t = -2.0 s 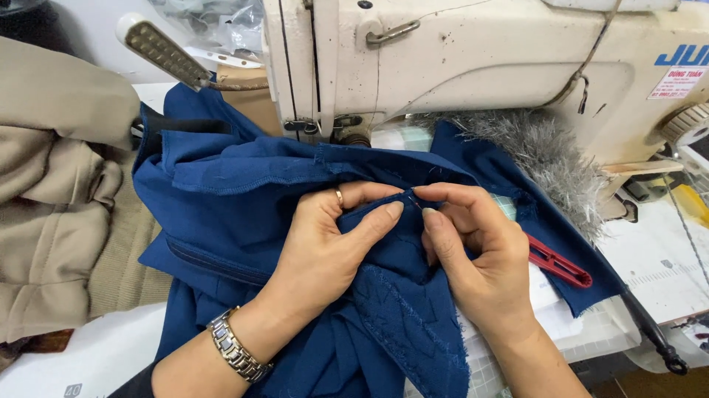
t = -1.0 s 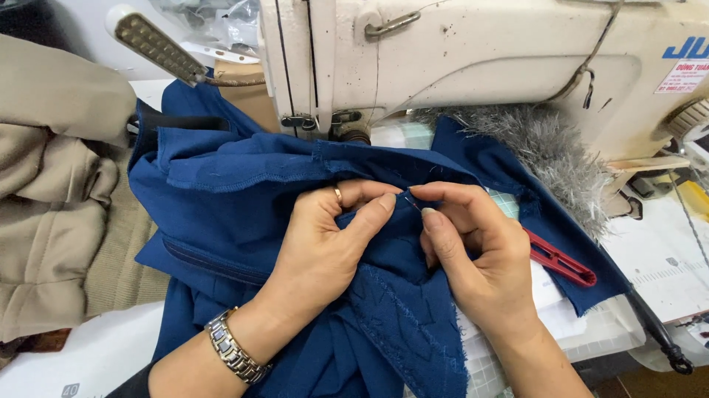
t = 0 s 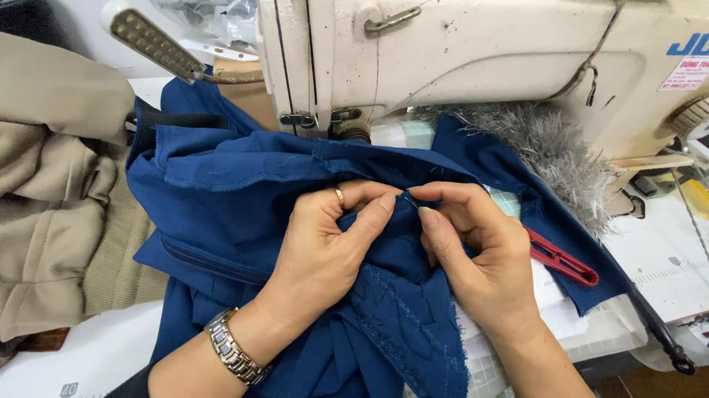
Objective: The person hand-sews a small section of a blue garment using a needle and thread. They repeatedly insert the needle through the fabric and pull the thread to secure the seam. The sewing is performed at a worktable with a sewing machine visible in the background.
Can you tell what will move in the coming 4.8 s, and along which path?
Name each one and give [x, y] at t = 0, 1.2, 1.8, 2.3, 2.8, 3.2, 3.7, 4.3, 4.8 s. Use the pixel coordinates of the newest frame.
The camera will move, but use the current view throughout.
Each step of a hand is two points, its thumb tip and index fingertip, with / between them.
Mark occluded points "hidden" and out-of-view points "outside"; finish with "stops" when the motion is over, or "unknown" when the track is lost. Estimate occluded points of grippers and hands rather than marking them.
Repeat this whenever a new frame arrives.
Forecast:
needle tool with blue handle: [419, 208] [420, 206] [425, 206] [444, 201] [457, 219] [504, 206] [463, 210] [413, 216] [413, 215]
left hand: [392, 199]/[407, 201] [392, 198]/[410, 203] [395, 198]/[411, 206] [396, 200]/[413, 210] [405, 214]/[420, 212] [402, 217]/[406, 227] [400, 206]/[408, 208] [396, 209]/[410, 204] [397, 209]/[414, 208]
right hand: [426, 214]/[418, 198] [429, 213]/[417, 197] [437, 210]/[421, 198] [455, 201]/[432, 195] [426, 216]/[439, 211] [476, 193]/[485, 201] [457, 212]/[434, 197] [422, 223]/[418, 195] [422, 222]/[420, 199]

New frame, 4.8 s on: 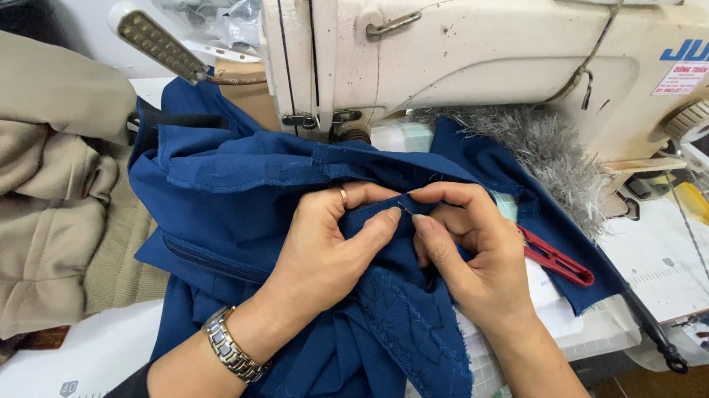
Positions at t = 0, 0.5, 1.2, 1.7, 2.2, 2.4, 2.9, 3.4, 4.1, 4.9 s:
needle tool with blue handle: [412, 214] [412, 215] [414, 217] [408, 213] [426, 206] [423, 207] stops
left hand: [397, 208]/[413, 207] [398, 209]/[412, 208] [401, 208]/[416, 227] [409, 226]/[410, 248] [395, 201]/[411, 195] stops
right hand: [421, 221]/[419, 199] [417, 223]/[416, 197] [415, 226]/[410, 196] [419, 224]/[422, 224] [432, 213]/[424, 194] stops

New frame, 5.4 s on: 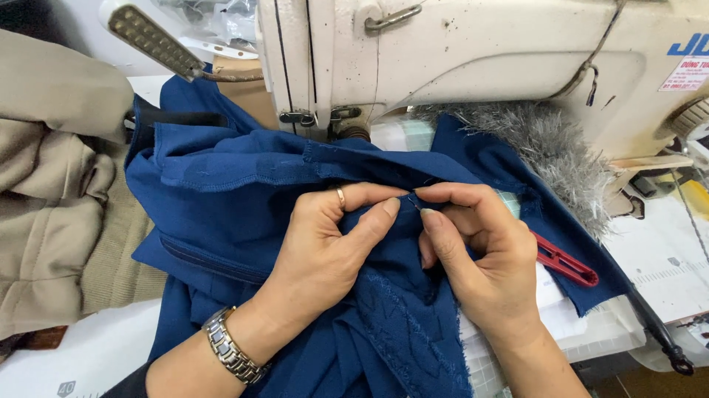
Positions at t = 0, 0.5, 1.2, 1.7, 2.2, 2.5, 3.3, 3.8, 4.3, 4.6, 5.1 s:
blue garment: [275, 223] [275, 224] [274, 228] [275, 229] [273, 234] [260, 227] stops
needle tool with blue handle: [420, 209] [419, 210] [434, 229] [433, 224] hidden hidden hidden [441, 214] [428, 218] stops
left hand: [396, 203]/[410, 199] [402, 207]/[416, 203] [408, 222]/[422, 216] [404, 219]/[418, 213] [384, 218]/[382, 219] [398, 217]/[397, 196] [398, 208]/[406, 211] [408, 215]/[410, 211] [394, 199]/[407, 202] [395, 201]/[408, 200] [398, 204]/[410, 204]
right hand: [429, 215]/[425, 196] [427, 217]/[425, 195] [447, 232]/[429, 215] [446, 229]/[428, 210] [473, 226]/[448, 215] [461, 216]/[431, 208] [494, 188]/[466, 166] [454, 221]/[435, 182] [441, 226]/[426, 196] stops

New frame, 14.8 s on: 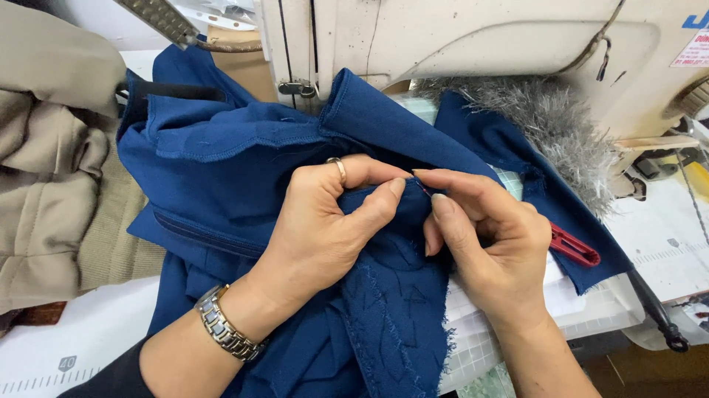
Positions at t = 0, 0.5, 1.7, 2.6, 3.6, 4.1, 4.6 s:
left hand: [400, 182]/[412, 184] [412, 195]/[415, 185] [398, 178]/[412, 181] [407, 186]/[412, 181] [390, 175]/[414, 177] [400, 189]/[414, 182] [397, 181]/[413, 179]

